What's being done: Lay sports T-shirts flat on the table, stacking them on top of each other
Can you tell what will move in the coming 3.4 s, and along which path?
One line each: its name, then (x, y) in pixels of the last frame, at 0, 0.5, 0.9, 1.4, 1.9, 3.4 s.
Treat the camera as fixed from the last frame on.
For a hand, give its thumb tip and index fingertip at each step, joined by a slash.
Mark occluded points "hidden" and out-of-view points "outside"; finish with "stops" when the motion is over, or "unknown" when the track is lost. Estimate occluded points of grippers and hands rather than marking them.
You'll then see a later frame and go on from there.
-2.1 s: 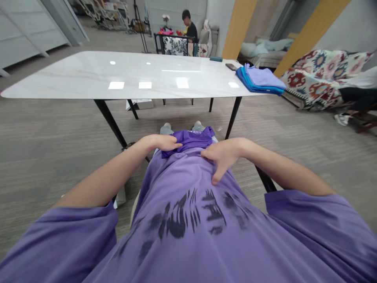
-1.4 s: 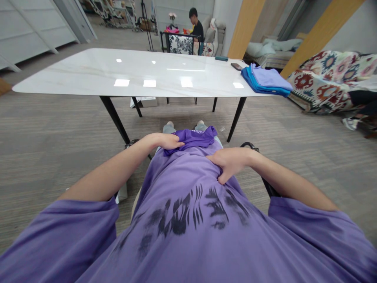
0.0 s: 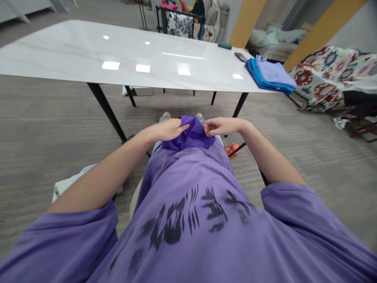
dark purple T-shirt with pink-striped sleeve: (191, 134) (188, 117) (180, 66) outside (167, 53) (175, 43)
left hand: (190, 126)/(189, 129) (191, 105)/(198, 112) (162, 49)/(168, 52) outside (142, 66)/(144, 66) (199, 75)/(203, 76)
right hand: (207, 140)/(207, 137) (201, 130)/(195, 128) (203, 51)/(201, 54) outside (207, 74)/(207, 77) (204, 60)/(199, 74)

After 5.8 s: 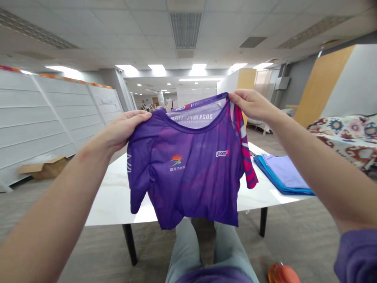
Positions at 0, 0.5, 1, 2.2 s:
dark purple T-shirt with pink-striped sleeve: (191, 165) (186, 141) (182, 172) (183, 185)
left hand: (154, 113)/(153, 117) (101, 57)/(97, 54) unknown
right hand: (227, 94)/(233, 107) (239, 39)/(247, 64) (203, 109)/(209, 113) (214, 163)/(215, 163)

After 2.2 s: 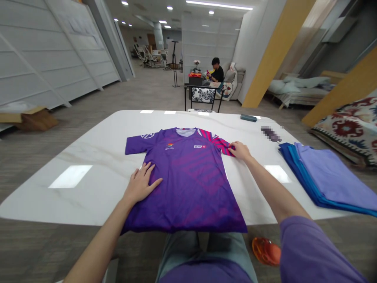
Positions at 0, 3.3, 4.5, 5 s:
dark purple T-shirt with pink-striped sleeve: (186, 179) (147, 281) stops
lavender Li-Ning T-shirt: (336, 177) (245, 209) (218, 175) (213, 138)
left hand: (160, 180)/(156, 165) (297, 261)/(296, 245) (223, 186)/(205, 163) unknown
right hand: (229, 148)/(230, 147) (337, 269)/(310, 244) (343, 152)/(319, 156) unknown

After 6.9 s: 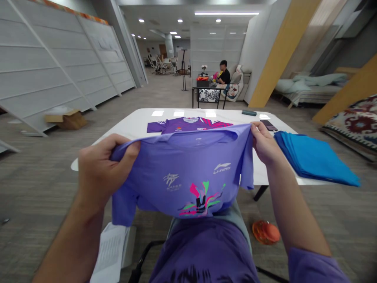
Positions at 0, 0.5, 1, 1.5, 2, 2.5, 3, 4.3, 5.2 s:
lavender Li-Ning T-shirt: (191, 177) (188, 170) (185, 164) (189, 160) (188, 161) (188, 160) (188, 149) stops
bright blue PEAK T-shirt: (315, 158) (315, 158) (315, 158) (315, 158) (315, 158) (315, 158) (315, 158) (315, 158) (316, 137)

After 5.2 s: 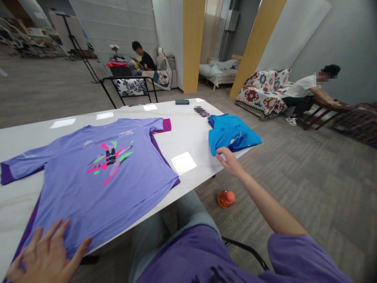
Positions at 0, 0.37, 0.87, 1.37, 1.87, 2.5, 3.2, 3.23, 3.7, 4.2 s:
bright blue PEAK T-shirt: (231, 136) (209, 155) (215, 151) (195, 169) (186, 182) (185, 178) (126, 183) (116, 190) (138, 174) outside
right hand: (217, 156)/(215, 154) (217, 147)/(222, 141) (216, 126)/(218, 126) (157, 236)/(151, 219) (213, 155)/(216, 150) (168, 170)/(174, 161) (126, 200)/(133, 191) (126, 193)/(133, 186) unknown

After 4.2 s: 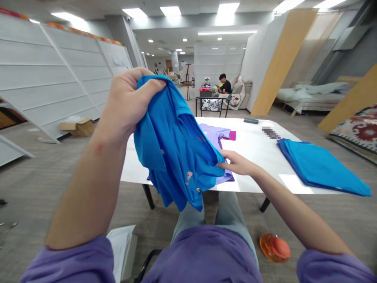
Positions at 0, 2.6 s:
bright blue PEAK T-shirt: (177, 153) (192, 159)
left hand: (150, 80)/(157, 87) (162, 125)/(158, 126)
right hand: (213, 150)/(211, 140) (223, 125)/(225, 126)

